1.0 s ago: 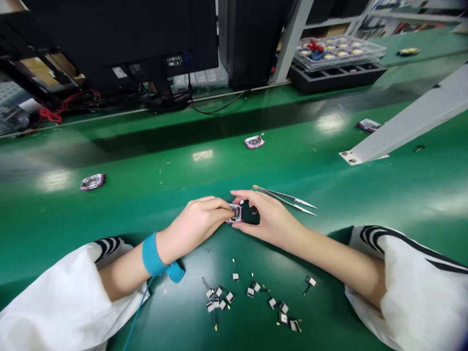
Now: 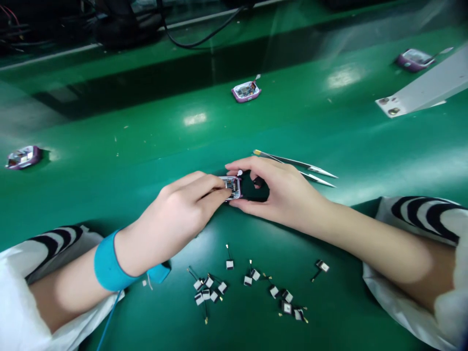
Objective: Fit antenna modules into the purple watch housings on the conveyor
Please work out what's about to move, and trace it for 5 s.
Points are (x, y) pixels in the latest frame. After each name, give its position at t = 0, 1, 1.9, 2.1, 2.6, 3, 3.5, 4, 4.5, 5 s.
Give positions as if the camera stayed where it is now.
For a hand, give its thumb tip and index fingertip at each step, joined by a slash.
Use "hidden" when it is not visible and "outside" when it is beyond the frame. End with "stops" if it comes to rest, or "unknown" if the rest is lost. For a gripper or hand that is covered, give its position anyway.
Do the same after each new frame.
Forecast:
purple watch housing: (231, 187) (232, 187) (232, 188) (230, 188) (228, 189) (229, 189) (231, 190) (230, 190) (229, 192) (224, 199)
black pry tool: (257, 182) (258, 183) (271, 168) (277, 179) (276, 193) (258, 184) (247, 192) (247, 193) (261, 181) hidden
left hand: (222, 201)/(228, 197) (229, 199)/(231, 199) (229, 198)/(231, 199) (228, 197)/(232, 197) (223, 196)/(233, 196) (223, 196)/(231, 196) (224, 196)/(224, 202) (224, 196)/(229, 199) (232, 205)/(235, 189) (224, 210)/(236, 157)
right hand: (234, 200)/(227, 171) (237, 199)/(227, 176) (257, 176)/(245, 173) (263, 187)/(247, 172) (274, 197)/(272, 197) (255, 188)/(261, 186) (244, 194)/(247, 201) (244, 190)/(256, 207) (265, 179)/(279, 187) (234, 199)/(233, 196)

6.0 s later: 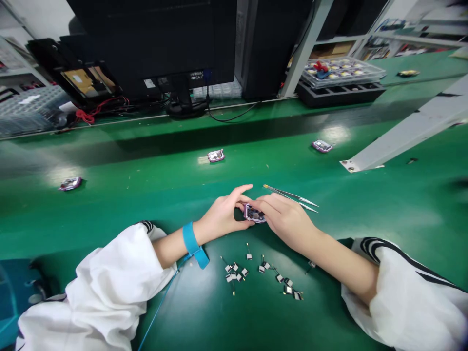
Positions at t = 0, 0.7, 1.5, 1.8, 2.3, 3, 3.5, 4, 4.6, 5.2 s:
purple watch housing: (254, 214) (255, 210) (252, 214) (251, 214) (250, 214) (179, 165) (157, 169) stops
purple watch housing: (216, 156) (216, 156) (216, 156) (216, 156) (216, 156) (216, 156) (200, 167) (236, 203) (250, 203) (253, 203)
black pry tool: hidden hidden hidden hidden hidden hidden hidden (256, 196) (266, 200) (267, 200)
small square antenna module: (249, 256) (249, 256) (249, 256) (249, 256) (249, 256) (249, 256) (249, 256) (238, 230) hidden hidden
left hand: (253, 225)/(256, 188) (257, 222)/(252, 190) (256, 226)/(251, 196) (254, 227)/(251, 197) (253, 227)/(250, 196) (188, 175)/(177, 158) (225, 223)/(232, 225) (239, 228)/(245, 226) (247, 208)/(251, 210) (249, 211)/(251, 216)
right hand: (260, 207)/(253, 207) (253, 202)/(254, 203) (254, 208)/(256, 210) (252, 207)/(254, 210) (251, 208)/(254, 208) (221, 165)/(215, 153) (202, 167)/(203, 157) (239, 198)/(235, 197) (252, 219)/(245, 195) (251, 219)/(246, 199)

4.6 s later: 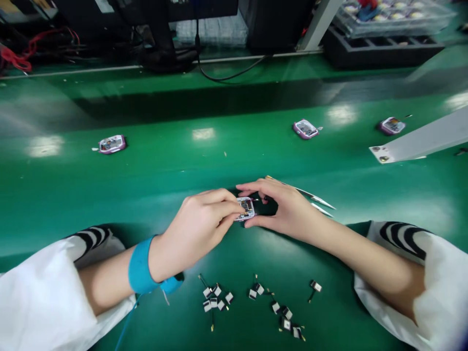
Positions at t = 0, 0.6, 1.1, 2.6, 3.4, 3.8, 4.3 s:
black pry tool: (266, 199) (267, 200) (267, 199) (282, 209) (266, 217) (281, 206) (282, 204)
left hand: (239, 211)/(244, 213) (241, 215)/(243, 221) (244, 215)/(244, 220) (240, 215)/(238, 218) (234, 214)/(235, 221) (238, 215)/(241, 218) (244, 217)/(244, 216)
right hand: (244, 223)/(237, 190) (243, 224)/(238, 195) (244, 225)/(240, 196) (268, 221)/(274, 204) (258, 220)/(260, 223) (270, 211)/(290, 214) (266, 207)/(275, 202)

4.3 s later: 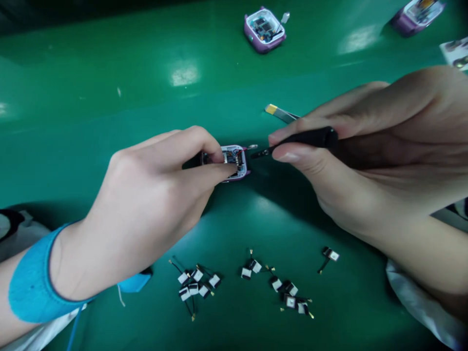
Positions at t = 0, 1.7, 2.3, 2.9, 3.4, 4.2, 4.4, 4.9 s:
purple watch housing: (230, 163) (231, 162) (230, 161) (230, 161) (228, 162) (230, 161) (223, 182) (230, 185)
black pry tool: (298, 141) (292, 148) (285, 150) (282, 152) (267, 172) (259, 159) hidden hidden
left hand: (229, 174)/(230, 174) (221, 167)/(230, 173) (221, 162)/(226, 171) (226, 173)/(222, 177) (216, 172)/(219, 182) (219, 173)/(229, 178) (227, 205)/(242, 165) (234, 204)/(260, 130)
right hand: (268, 150)/(284, 141) (261, 157)/(275, 140) (264, 160)/(270, 140) (255, 166)/(273, 154) (253, 176)/(250, 183) (243, 162)/(281, 176) unknown

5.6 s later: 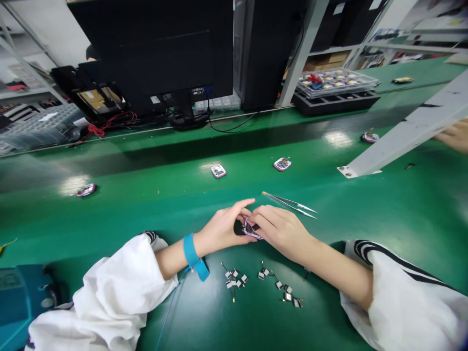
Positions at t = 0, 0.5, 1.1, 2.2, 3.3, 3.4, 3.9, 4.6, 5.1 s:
purple watch housing: (252, 229) (252, 223) (245, 219) (173, 180) (161, 185) stops
purple watch housing: (218, 171) (218, 171) (218, 171) (218, 171) (216, 174) (230, 189) (238, 217) (236, 225) (236, 225)
small square antenna module: (256, 227) (259, 216) hidden hidden hidden hidden hidden hidden hidden
left hand: (258, 241)/(257, 202) (257, 234)/(251, 200) (255, 232)/(247, 203) (177, 179)/(168, 170) (229, 287)/(237, 273) (233, 289)/(233, 272) (219, 249)/(227, 248) (237, 220)/(240, 219) (237, 219)/(240, 220)
right hand: (256, 221)/(253, 223) (256, 212)/(251, 215) (250, 216)/(252, 219) (205, 174)/(196, 170) (207, 185)/(206, 171) (221, 199)/(217, 182) (239, 212)/(236, 205) (244, 224)/(240, 207) (245, 223)/(240, 210)

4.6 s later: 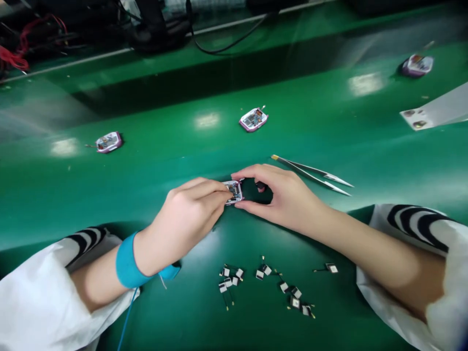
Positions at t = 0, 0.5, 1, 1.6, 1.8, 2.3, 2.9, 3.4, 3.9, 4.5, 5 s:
purple watch housing: (232, 192) (232, 192) (233, 191) (234, 190) (233, 190) (234, 191) (237, 190) (240, 189) (241, 186) (238, 201) (240, 203)
black pry tool: (261, 185) (261, 186) (260, 186) (260, 186) (260, 186) (261, 174) (253, 194) (248, 199) (248, 200) hidden hidden
left hand: (227, 201)/(233, 198) (228, 200)/(233, 200) (229, 200)/(232, 202) (230, 200)/(232, 203) (230, 199)/(233, 202) (232, 200)/(234, 202) (227, 200)/(227, 204) (225, 201)/(220, 210) (227, 201)/(223, 208) (230, 217)/(252, 169) (237, 225)/(245, 167)
right hand: (238, 204)/(233, 180) (239, 204)/(232, 185) (238, 203)/(232, 186) (239, 203)/(232, 184) (238, 203)/(232, 184) (253, 183)/(239, 173) (244, 200)/(244, 194) (245, 195)/(242, 203) (238, 196)/(244, 207) (244, 211)/(243, 208) (250, 209)/(247, 209)

